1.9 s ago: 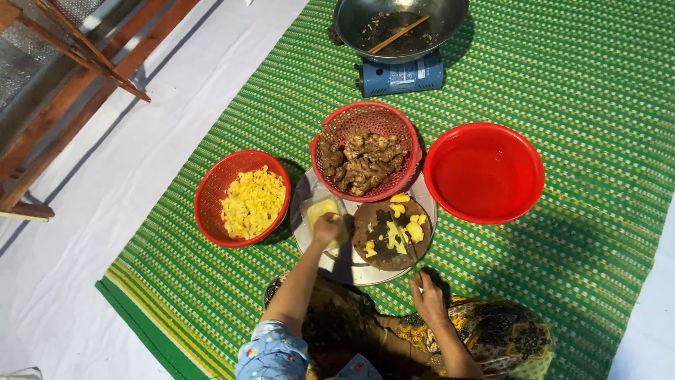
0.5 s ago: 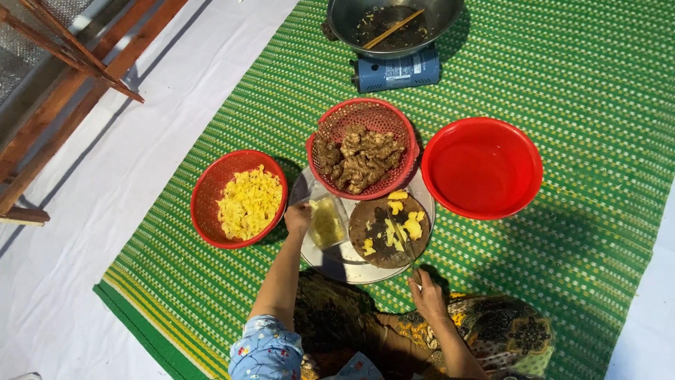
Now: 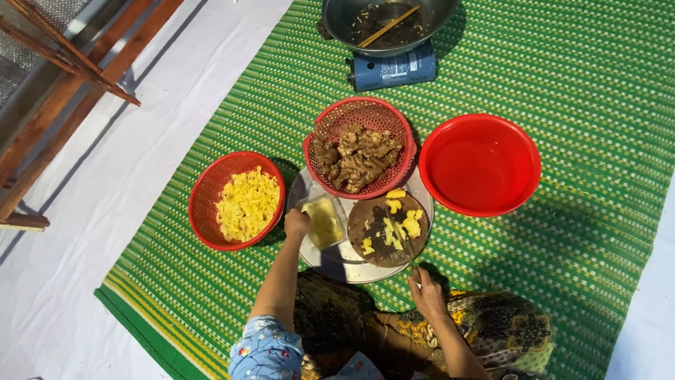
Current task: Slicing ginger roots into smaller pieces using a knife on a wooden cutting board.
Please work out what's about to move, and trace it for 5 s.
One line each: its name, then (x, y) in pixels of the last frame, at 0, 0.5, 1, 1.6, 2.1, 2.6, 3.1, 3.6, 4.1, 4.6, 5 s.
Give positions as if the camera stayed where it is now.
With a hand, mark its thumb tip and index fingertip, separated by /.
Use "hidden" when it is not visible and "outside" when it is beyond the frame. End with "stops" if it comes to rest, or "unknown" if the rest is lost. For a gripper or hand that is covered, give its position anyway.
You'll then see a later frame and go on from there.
small bunch of ginger slices: (397, 243) (397, 243) (371, 229) (340, 213) (306, 212) (305, 213) hidden hidden hidden hidden hidden
small bunch of ginger slices: hidden hidden hidden (396, 242) (396, 242) (396, 242) (396, 242) (384, 234) (372, 227) (314, 216) (307, 216)
left hand: (306, 215)/(303, 219) (367, 239)/(366, 233) (381, 241)/(381, 243) (338, 219)/(340, 213) (310, 211)/(307, 214) (308, 214)/(307, 216) (379, 236)/(375, 237) (397, 249)/(393, 247) (369, 236)/(370, 237) (314, 220)/(314, 217) (316, 226)/(313, 213)

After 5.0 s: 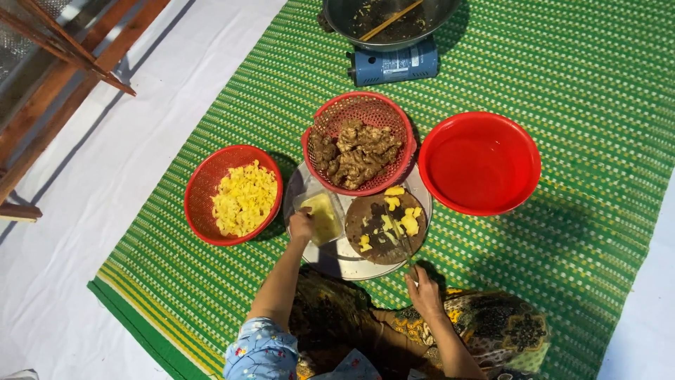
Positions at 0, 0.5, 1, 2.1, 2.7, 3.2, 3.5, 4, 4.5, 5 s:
small bunch of ginger slices: (386, 223) (384, 223) (383, 224) (310, 211) (310, 210) hidden hidden hidden hidden hidden
small bunch of ginger slices: hidden hidden hidden (391, 230) (391, 230) (391, 230) (387, 228) (381, 225) (320, 209) (314, 215)
left hand: (315, 221)/(313, 209) (376, 233)/(376, 230) (377, 230)/(379, 224) (311, 213)/(310, 209) (311, 214)/(313, 210) (369, 236)/(372, 227) (382, 236)/(383, 233) (377, 233)/(377, 228) (324, 217)/(321, 208) (317, 209)/(317, 207)

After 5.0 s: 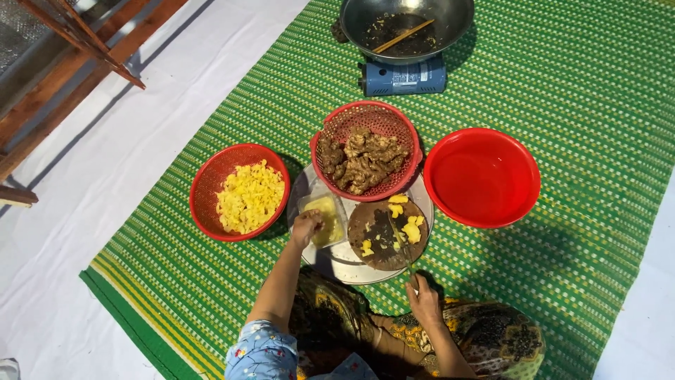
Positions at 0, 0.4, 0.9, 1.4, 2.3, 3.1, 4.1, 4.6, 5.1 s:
small bunch of ginger slices: (316, 220) (317, 219) (309, 214) (302, 207) (307, 210) hidden hidden hidden hidden
left hand: (320, 214)/(320, 212) (316, 219)/(317, 212) (315, 217)/(309, 212) (307, 208)/(305, 210) (311, 209)/(306, 213) (354, 236)/(357, 232) (381, 246)/(382, 246) (360, 236)/(356, 234) (312, 210)/(318, 211)

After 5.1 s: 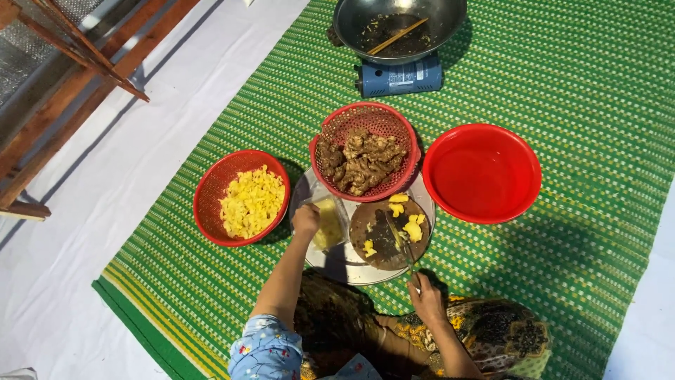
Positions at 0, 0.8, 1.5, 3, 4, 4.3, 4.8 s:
left hand: (313, 213)/(319, 213) (333, 221)/(332, 216) (393, 250)/(393, 248) (310, 214)/(311, 210) (393, 243)/(393, 239) (379, 240)/(377, 241) (312, 217)/(311, 216)

